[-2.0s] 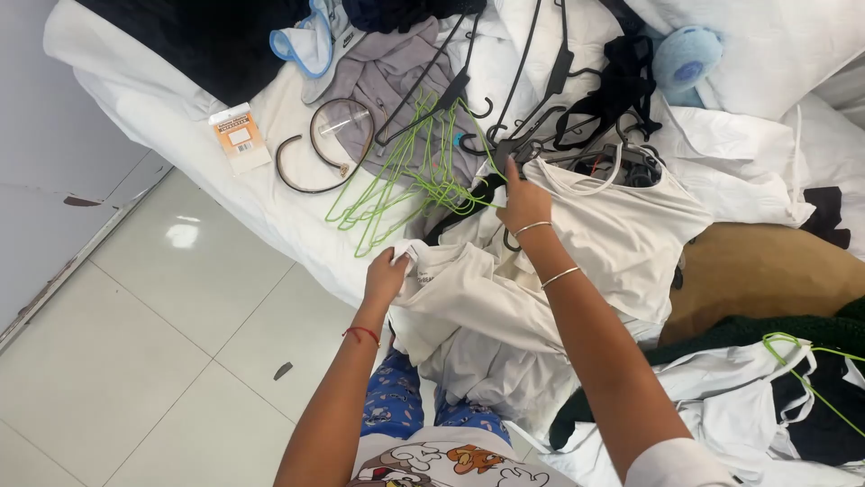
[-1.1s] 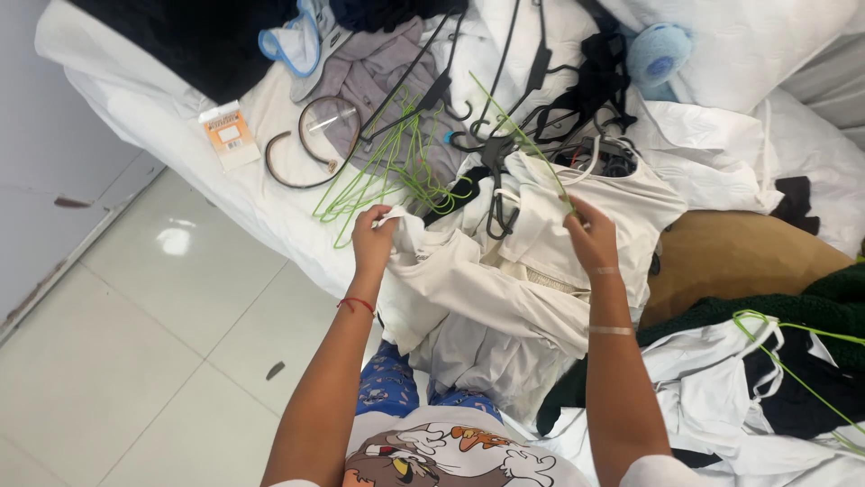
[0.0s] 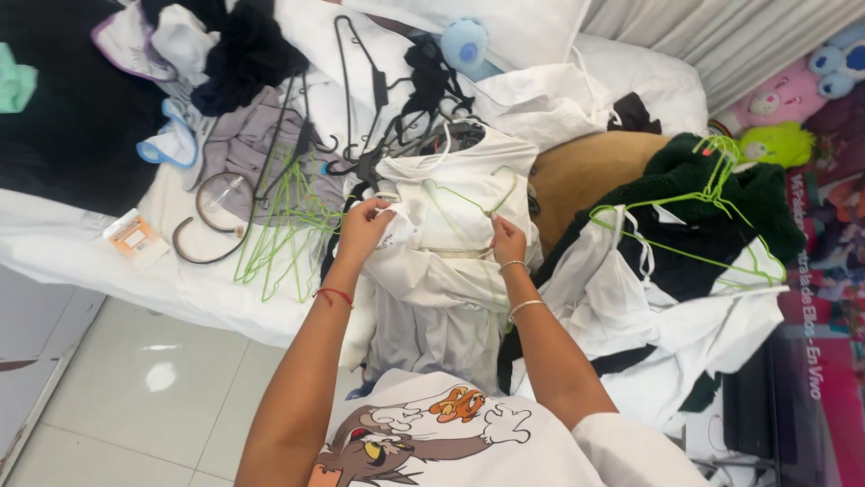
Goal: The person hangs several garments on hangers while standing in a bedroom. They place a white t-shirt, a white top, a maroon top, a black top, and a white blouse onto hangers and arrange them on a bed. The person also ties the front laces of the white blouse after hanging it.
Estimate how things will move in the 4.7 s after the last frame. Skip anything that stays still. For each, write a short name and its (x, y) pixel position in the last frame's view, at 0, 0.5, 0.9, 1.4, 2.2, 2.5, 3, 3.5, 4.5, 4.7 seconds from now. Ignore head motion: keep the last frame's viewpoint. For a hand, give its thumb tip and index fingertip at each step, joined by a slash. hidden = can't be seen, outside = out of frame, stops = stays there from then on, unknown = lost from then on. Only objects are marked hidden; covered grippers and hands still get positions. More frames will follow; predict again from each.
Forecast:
plain white t-shirt: (432, 291) (429, 281) (455, 271) (514, 198) (553, 368) (604, 421) outside (650, 413) (638, 382) (642, 380)
green wire hanger: (462, 216) (481, 214) (517, 203) (632, 269) (733, 457) outside outside (765, 362) (728, 309) (759, 322)
left hand: (390, 213)/(389, 207) (392, 143)/(392, 136) (513, 147)/(521, 135) (485, 264)/(480, 213) (511, 248)/(532, 188) (563, 264)/(525, 270) (587, 421)/(670, 351) (656, 338)/(668, 340) (643, 282)/(643, 288) (628, 328)/(649, 291)
right hand: (492, 214)/(492, 214) (521, 232)/(510, 237) (522, 187)/(512, 199) (688, 184)/(640, 217) (730, 406)/(705, 389) outside outside (837, 436)/outside (780, 367)/(792, 331) (819, 373)/(828, 357)

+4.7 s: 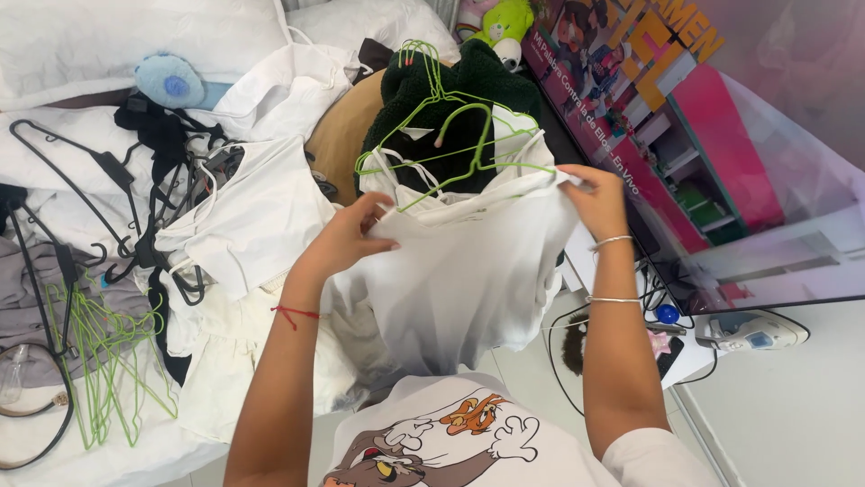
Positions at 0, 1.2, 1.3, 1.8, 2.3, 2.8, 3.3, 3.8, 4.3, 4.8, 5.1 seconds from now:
plain white t-shirt: (459, 277) (477, 217) stops
green wire hanger: (476, 179) (440, 113) stops
white strappy crop top: (254, 216) (254, 216) (254, 216) (259, 218) (259, 219) (239, 224) (277, 244) (255, 251) (206, 245) stops
black plastic hanger: hidden hidden hidden hidden (218, 188) (246, 198) (234, 211) (212, 243) (170, 308) (191, 213) (235, 196)
left hand: (391, 250)/(390, 209) (340, 210)/(335, 200) (315, 246)/(307, 238) (214, 262)/(194, 252) (180, 247)/(178, 228) (213, 276)/(203, 274) (240, 308)/(250, 298) (289, 296)/(285, 278) (162, 232)/(195, 246) (217, 226)/(191, 202) (213, 245)/(204, 224)
right hand: (560, 185)/(556, 169) (421, 172)/(409, 167) (357, 200)/(344, 206) (281, 232)/(267, 229) (239, 210)/(232, 203) (238, 179)/(236, 190) (216, 171)/(195, 174) (244, 195)/(204, 184) (219, 287)/(213, 279) (232, 262)/(208, 261) (248, 246)/(207, 243)

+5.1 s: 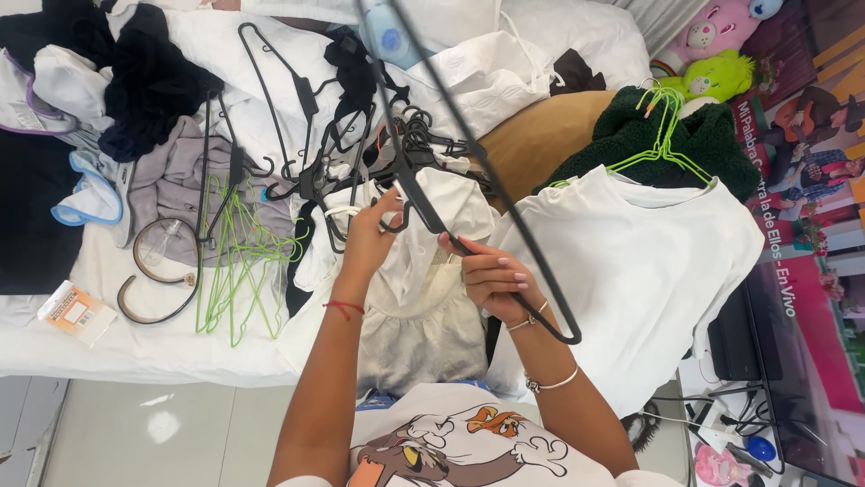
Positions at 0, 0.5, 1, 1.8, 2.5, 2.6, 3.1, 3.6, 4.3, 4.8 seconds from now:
white strappy crop top: (439, 230) (427, 220) (427, 220) (124, 154) (101, 204) stops
black plastic hanger: (453, 183) (523, 140) (534, 66) stops
cream smocked camisole: (422, 331) (422, 331) (422, 331) (422, 331) (409, 289) (407, 287) (385, 282) (379, 281) (397, 293) (396, 281)
left hand: (403, 215)/(402, 192) (413, 265)/(395, 230) (409, 276)/(410, 273) (19, 114)/outside (393, 270)/(370, 247) (394, 259)/(381, 254) (323, 258)/(320, 251) (311, 254)/(318, 257) (378, 301)/(381, 303) (367, 293)/(372, 296)
right hand: (464, 244)/(440, 231) (495, 139)/(480, 131) (485, 198)/(492, 190) (413, 223)/(397, 211) (444, 266)/(452, 234) (446, 265)/(454, 239) (346, 250)/(349, 229) (365, 210)/(370, 222) (349, 238)/(351, 215) (346, 229)/(356, 227)

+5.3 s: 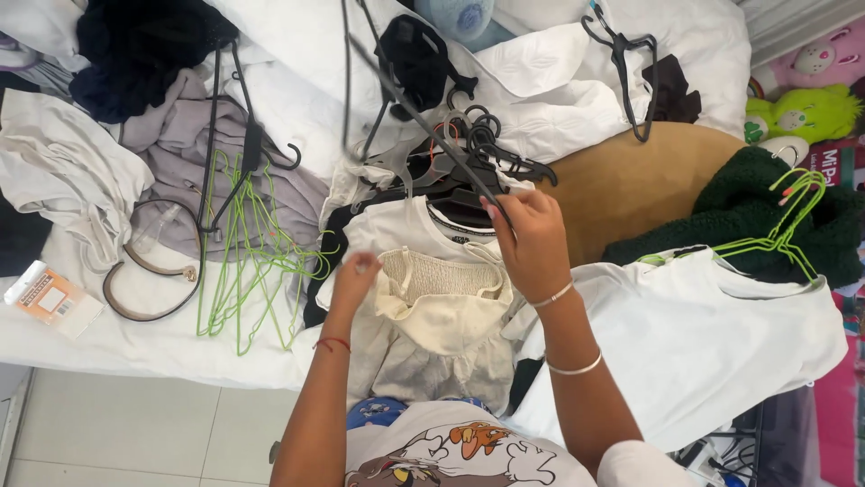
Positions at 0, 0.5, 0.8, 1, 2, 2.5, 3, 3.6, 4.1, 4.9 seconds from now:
black plastic hanger: (419, 135) (616, 115) (651, 102) (624, 110) (612, 108) (609, 121) stops
black plastic hanger: (365, 74) (350, 82) (353, 82) (357, 92) hidden hidden hidden hidden hidden hidden
cream smocked camisole: (439, 318) (439, 318) (439, 318) (439, 318) (439, 318) (437, 312) (436, 311) (443, 345) (385, 362) (392, 337)
left hand: (382, 259)/(377, 255) (347, 179)/(334, 164) (347, 177)/(334, 162) (348, 181)/(337, 171) (474, 229)/(475, 206) (402, 269)/(401, 248) (432, 284)/(417, 269) (395, 320)/(395, 326) (303, 348)/(310, 333) (315, 327)/(320, 321)
right hand: (490, 206)/(487, 208) (682, 214)/(645, 220) (615, 180)/(664, 148) (566, 206)/(590, 180) (597, 158)/(617, 143) (468, 263)/(467, 238) (464, 286)/(460, 275) (491, 260)/(478, 247) (319, 255)/(314, 249) (334, 224)/(326, 230)

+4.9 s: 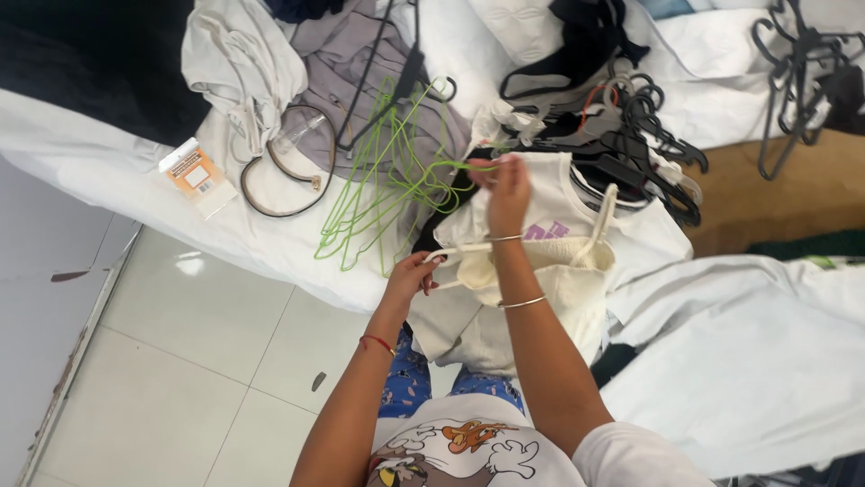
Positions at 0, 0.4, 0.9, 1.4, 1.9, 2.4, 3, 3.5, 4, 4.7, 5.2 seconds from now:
cream smocked camisole: (527, 284) (542, 299) (569, 321) (569, 322) (534, 306) (511, 306) (544, 306) (584, 349) (703, 434) (800, 439) (774, 415)
green wire hanger: (419, 183) (564, 207) (596, 279) (566, 253) (500, 243) (473, 247) (498, 234) (571, 255) (815, 417) outside (852, 291)
left hand: (438, 261)/(440, 258) (445, 230)/(456, 221) (505, 225)/(507, 212) (566, 252)/(568, 224) (479, 253)/(477, 251) (459, 265)/(452, 263) (468, 255)/(465, 256) (566, 252)/(564, 256) (847, 469)/(823, 456) outside (831, 267)/(819, 253)
right hand: (506, 158)/(493, 164) (745, 218)/(712, 217) (817, 255)/(778, 254) (751, 217)/(707, 217) (594, 238)/(588, 232) (539, 247)/(546, 242) (667, 256)/(655, 231) (734, 327)/(730, 306) outside outside outside

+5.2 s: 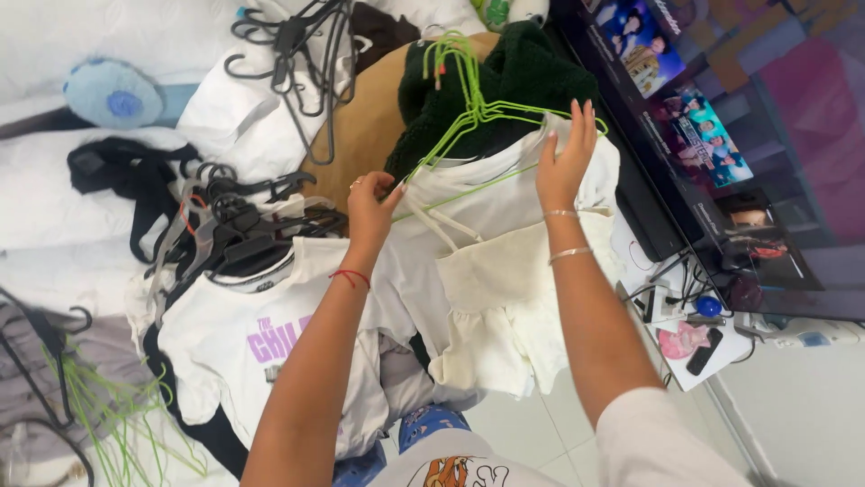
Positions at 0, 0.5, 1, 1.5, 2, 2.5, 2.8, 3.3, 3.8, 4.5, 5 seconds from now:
cream smocked camisole: (514, 298) (522, 279) stops
white Baby Yoda t-shirt: (284, 345) (284, 345) (272, 371) (275, 400) (292, 392) (285, 393) (280, 391) (285, 397) (252, 421) (236, 432) (216, 477)
black plastic hanger: (247, 250) (247, 250) (242, 308) (226, 366) (242, 157) (248, 59) (248, 59) hidden hidden hidden hidden
black plastic hanger: hidden hidden (178, 297) (178, 297) (178, 297) (255, 266) (224, 231) (255, 66) stops
green wire hanger: hidden hidden hidden hidden hidden hidden hidden (82, 441) (84, 450) (64, 460) (110, 425)
left hand: (401, 189)/(392, 183) (282, 338)/(281, 336) (212, 340)/(169, 337) (161, 388)/(155, 378) (227, 383)/(226, 383) (223, 389)/(229, 383) (215, 389)/(216, 386) (240, 400)/(246, 396) outside/(193, 480) outside outside
right hand: (552, 138)/(571, 105) (313, 267)/(300, 260) (257, 306)/(250, 297) (287, 343)/(275, 333) (252, 168)/(260, 162) (311, 269)/(292, 248) (290, 242)/(269, 225) (247, 267)/(234, 253) (119, 415)/(150, 387) (88, 398)/(92, 410) (170, 289)/(176, 305)

